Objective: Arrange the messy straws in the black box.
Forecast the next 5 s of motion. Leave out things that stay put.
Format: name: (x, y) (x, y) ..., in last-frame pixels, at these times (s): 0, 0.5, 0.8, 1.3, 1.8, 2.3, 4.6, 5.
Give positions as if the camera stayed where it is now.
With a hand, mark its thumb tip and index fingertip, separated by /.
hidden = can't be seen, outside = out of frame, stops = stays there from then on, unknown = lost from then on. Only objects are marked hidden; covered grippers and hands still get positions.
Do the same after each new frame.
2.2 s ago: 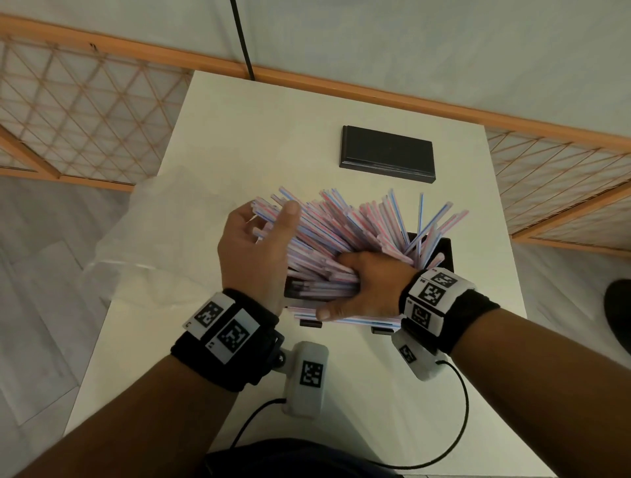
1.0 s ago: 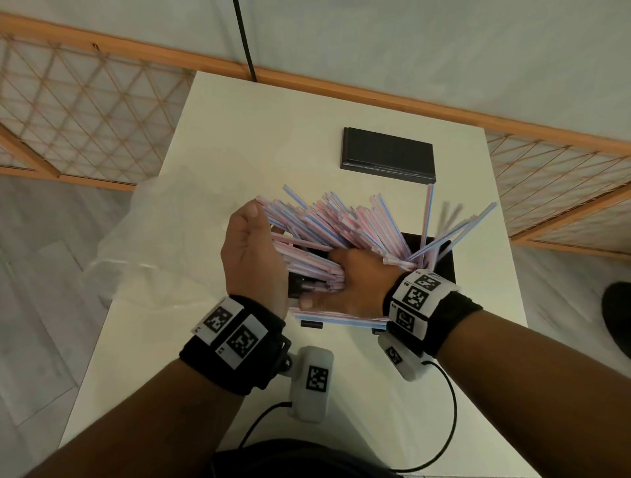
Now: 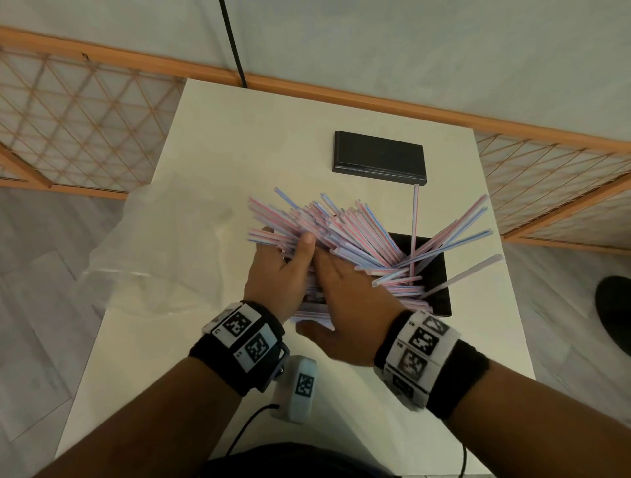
large bundle of pink and blue straws: (337, 246) (346, 259) (349, 261) (341, 260) (327, 256) (332, 258) (368, 277) (329, 259)
left hand: (313, 226)/(294, 217) (312, 223)/(298, 217) (309, 215)/(290, 213) (301, 201)/(281, 194) (291, 205)/(296, 210) (265, 196)/(269, 201) (378, 154)/(356, 156) (277, 188)/(276, 206)
right hand: (293, 323)/(309, 242) (402, 334)/(458, 356) (426, 297)/(465, 234) (357, 316)/(397, 206) (347, 283)/(329, 237) (340, 306)/(372, 254) (381, 221)/(381, 231) (355, 301)/(364, 252)

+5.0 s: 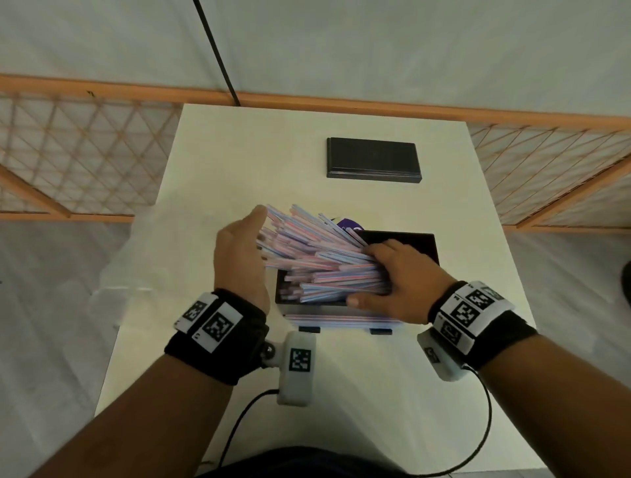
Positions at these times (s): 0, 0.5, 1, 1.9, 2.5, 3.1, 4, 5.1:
large bundle of pink and blue straws: (320, 261) (318, 261) (318, 263) (313, 264) (328, 265) (318, 267) (320, 259) (336, 269)
left hand: (263, 198)/(267, 215) (247, 200)/(279, 211) (263, 205)/(260, 209) (257, 228)/(278, 217) (274, 219)/(266, 220) (267, 218)/(263, 216) (291, 221)/(278, 221) (301, 234)/(286, 233)
right hand: (346, 300)/(358, 252) (310, 293)/(336, 266) (323, 304)/(344, 264) (301, 306)/(328, 281) (336, 292)/(357, 251) (304, 299)/(324, 265) (293, 292)/(333, 276) (331, 303)/(356, 277)

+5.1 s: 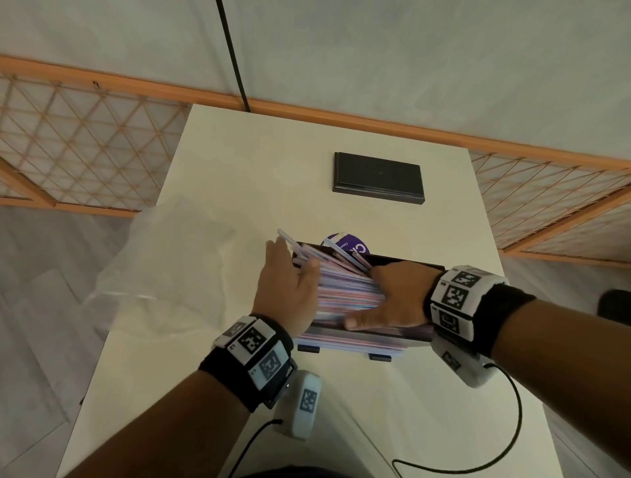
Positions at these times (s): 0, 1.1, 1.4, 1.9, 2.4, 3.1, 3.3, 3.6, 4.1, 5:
large bundle of pink and blue straws: (345, 289) (357, 301) (361, 302) (357, 301) (353, 298) (361, 307) (359, 307) (359, 309) (356, 308) (358, 297)
left hand: (312, 251)/(294, 247) (371, 245)/(361, 243) (363, 252)/(369, 256) (356, 253)/(351, 252) (356, 214)/(357, 226) (367, 253)/(372, 256) (365, 250)/(371, 255) (363, 251)/(365, 252) (355, 256)/(354, 257) (340, 239)/(351, 239)
right hand: (341, 325)/(363, 298) (346, 341)/(347, 290) (352, 340)/(357, 283) (364, 290)/(371, 259) (342, 292)/(371, 304) (354, 348)/(352, 279) (351, 350)/(349, 277) (346, 344)/(348, 281) (349, 348)/(349, 284) (357, 344)/(366, 275)

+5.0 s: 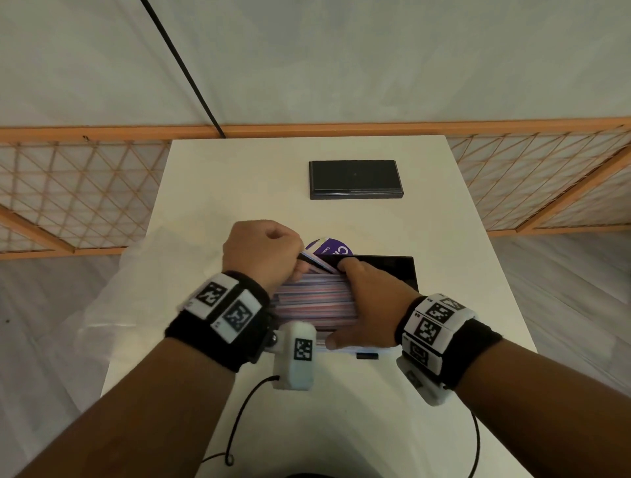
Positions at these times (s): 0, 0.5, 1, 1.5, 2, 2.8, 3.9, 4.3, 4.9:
large bundle of pink and blue straws: (323, 299) (313, 299) (317, 307) (315, 301) (299, 302) (304, 302) (306, 304) (313, 305) (322, 310)
left hand: (297, 245)/(305, 244) (277, 266)/(276, 267) (314, 247)/(313, 253) (264, 225)/(253, 234) (249, 239)/(259, 243) (272, 233)/(267, 235) (243, 235)/(256, 246) (294, 269)/(294, 272) (319, 270)/(318, 259)
right hand: (325, 345)/(335, 276) (314, 346)/(321, 269) (314, 352)/(336, 285) (315, 349)/(327, 275) (299, 356)/(307, 289) (279, 344)/(312, 294) (295, 346)/(331, 290) (308, 360)/(328, 300) (312, 356)/(327, 296)

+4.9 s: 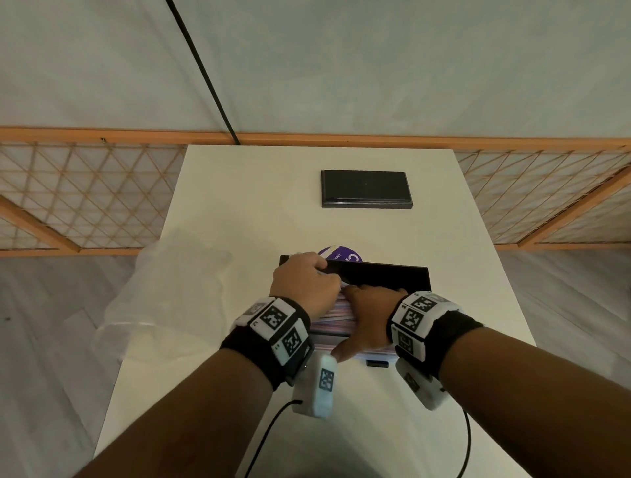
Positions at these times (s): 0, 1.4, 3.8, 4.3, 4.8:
left hand: (338, 276)/(334, 265) (321, 250)/(319, 275) unknown

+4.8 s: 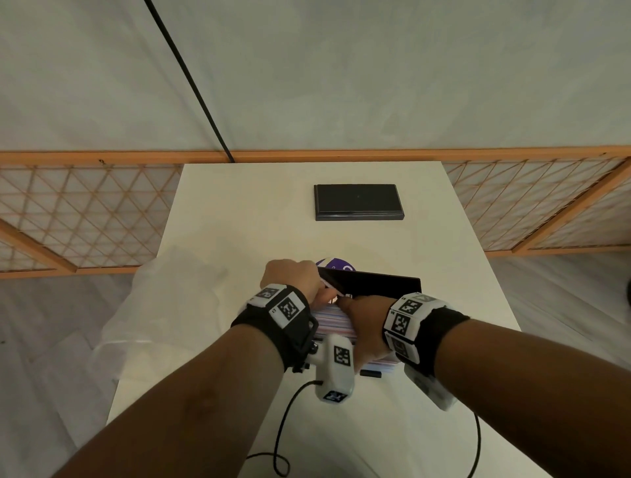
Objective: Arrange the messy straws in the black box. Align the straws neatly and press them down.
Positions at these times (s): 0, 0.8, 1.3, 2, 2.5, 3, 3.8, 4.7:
large bundle of pink and blue straws: (333, 319) (334, 318) (326, 314) (331, 332) (342, 325) (348, 327) stops
small bunch of pink and blue straws: (331, 369) (331, 369) (331, 369) (331, 369) (331, 369) (331, 369) (337, 383) (359, 337)
left hand: (308, 269)/(312, 272) (311, 281)/(313, 287) (296, 243)/(276, 254) (336, 284)/(321, 275) (340, 340)/(329, 278) (249, 320)/(280, 353) (271, 367)/(277, 362) (261, 309)/(245, 338)
right hand: (339, 379)/(333, 310) (336, 364)/(341, 301) (319, 357)/(346, 303) (334, 381)/(337, 311) (353, 366)/(359, 308) (416, 399)/(416, 395) (389, 365)/(389, 374) (428, 324)/(435, 321)

